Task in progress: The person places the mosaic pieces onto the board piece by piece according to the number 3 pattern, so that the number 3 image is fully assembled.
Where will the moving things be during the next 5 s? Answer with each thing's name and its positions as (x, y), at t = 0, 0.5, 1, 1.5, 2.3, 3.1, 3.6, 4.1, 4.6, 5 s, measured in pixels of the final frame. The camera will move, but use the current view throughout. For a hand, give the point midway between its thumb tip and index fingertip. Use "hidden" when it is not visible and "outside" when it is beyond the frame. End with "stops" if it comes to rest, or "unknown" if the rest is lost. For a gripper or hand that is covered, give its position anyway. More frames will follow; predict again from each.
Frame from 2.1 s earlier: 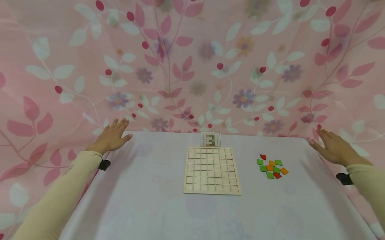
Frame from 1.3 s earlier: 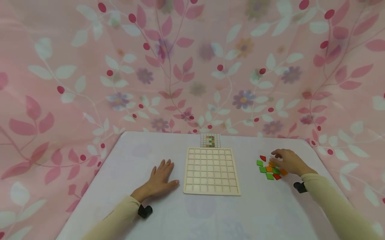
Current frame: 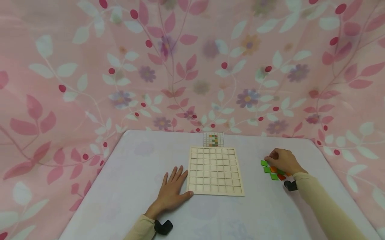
red mosaic piece: (268, 158) (268, 157) (268, 156) (254, 151) (230, 152) (220, 154) stops
right hand: (268, 160) (268, 159) (269, 159) (255, 153) (230, 154) (220, 155) stops

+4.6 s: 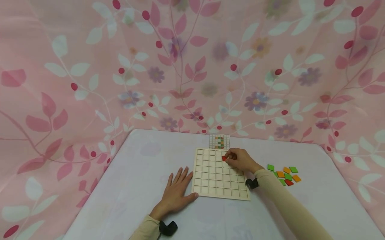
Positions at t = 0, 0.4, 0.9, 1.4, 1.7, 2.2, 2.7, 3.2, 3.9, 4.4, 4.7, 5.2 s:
green square tile: (271, 167) (271, 167) (271, 167) (271, 167) (271, 167) (271, 167) (271, 167) (270, 167) (269, 167) (269, 165) (269, 164) (258, 160)
right hand: (225, 160) (225, 160) (233, 154) (262, 160) (273, 167) (271, 170) (271, 168) (270, 169) (270, 170) (271, 168) (270, 167) (259, 161)

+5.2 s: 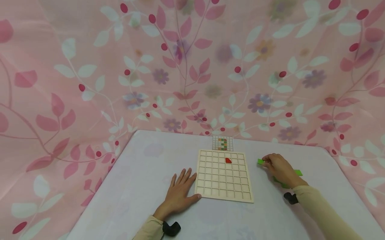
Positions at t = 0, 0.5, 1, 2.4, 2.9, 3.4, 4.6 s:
green square tile: (261, 162) (245, 159) (233, 157) (222, 159) stops
right hand: (263, 163) (247, 161) (235, 159) (221, 161) stops

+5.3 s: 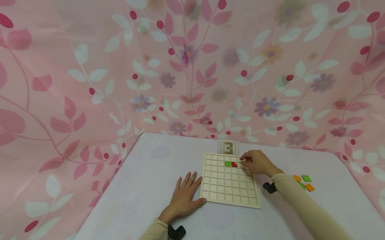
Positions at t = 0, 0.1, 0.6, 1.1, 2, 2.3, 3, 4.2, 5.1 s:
orange square tile: (292, 183) (292, 183) (292, 183) (292, 183) (291, 183) (291, 183) (283, 182) (278, 178) (248, 168)
right hand: (240, 163) (245, 163) (274, 171) (289, 181) (293, 186) (292, 184) (282, 184) (280, 181) (249, 169)

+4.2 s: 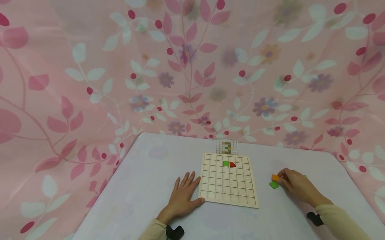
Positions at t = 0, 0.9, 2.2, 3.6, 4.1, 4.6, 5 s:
orange square tile: (276, 178) (246, 167) (222, 161) stops
right hand: (278, 180) (248, 169) (222, 162) stops

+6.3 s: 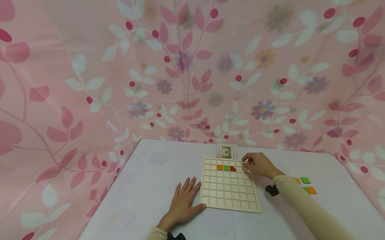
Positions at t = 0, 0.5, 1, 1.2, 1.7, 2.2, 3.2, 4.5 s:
green square tile: (305, 180) (305, 180) (305, 180) (305, 180) (305, 179) (305, 178) (291, 169) (247, 169)
right hand: (242, 164) (276, 171) (303, 178) (307, 181) (307, 183) (308, 184) (292, 171) (248, 171)

